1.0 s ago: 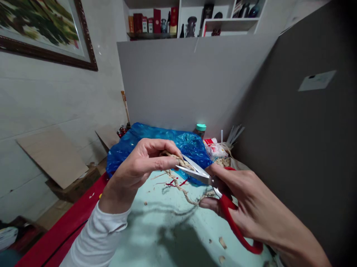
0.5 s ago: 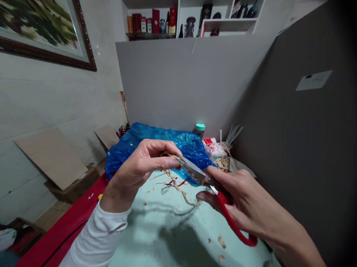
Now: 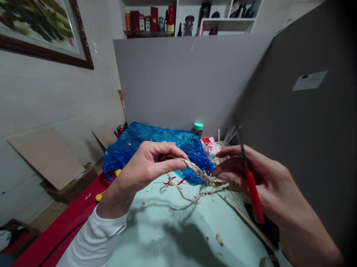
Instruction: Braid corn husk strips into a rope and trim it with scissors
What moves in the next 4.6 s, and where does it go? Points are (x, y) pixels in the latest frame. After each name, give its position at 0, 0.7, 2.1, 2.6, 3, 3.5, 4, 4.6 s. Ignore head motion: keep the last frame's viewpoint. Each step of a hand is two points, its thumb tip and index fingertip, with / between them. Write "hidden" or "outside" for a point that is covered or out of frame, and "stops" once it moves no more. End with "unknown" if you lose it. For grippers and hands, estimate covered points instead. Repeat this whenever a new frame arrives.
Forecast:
red-handled scissors: (233, 183) (263, 171) (208, 168) (227, 173) (233, 170) (249, 162) (226, 171) (217, 170)
braided corn husk rope: (200, 172) (210, 165) (202, 147) (205, 152) (206, 166) (211, 159) (195, 149) (202, 149)
left hand: (189, 163)/(191, 165) (194, 162)/(195, 171) (193, 151)/(194, 156) (200, 156)/(199, 161) (204, 167)/(208, 171) (198, 159)/(199, 168) (187, 149)/(190, 153) (186, 153)/(194, 152)

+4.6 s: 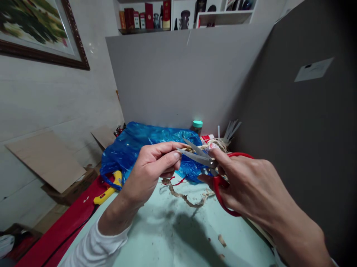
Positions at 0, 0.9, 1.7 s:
red-handled scissors: (216, 169) (217, 170) (258, 159)
braided corn husk rope: (200, 148) (204, 153) (206, 151)
left hand: (182, 152)/(191, 150) (188, 156)/(193, 153) (191, 153)/(193, 155)
right hand: (219, 174)/(211, 157) (222, 176)/(214, 167) (223, 157)/(223, 146)

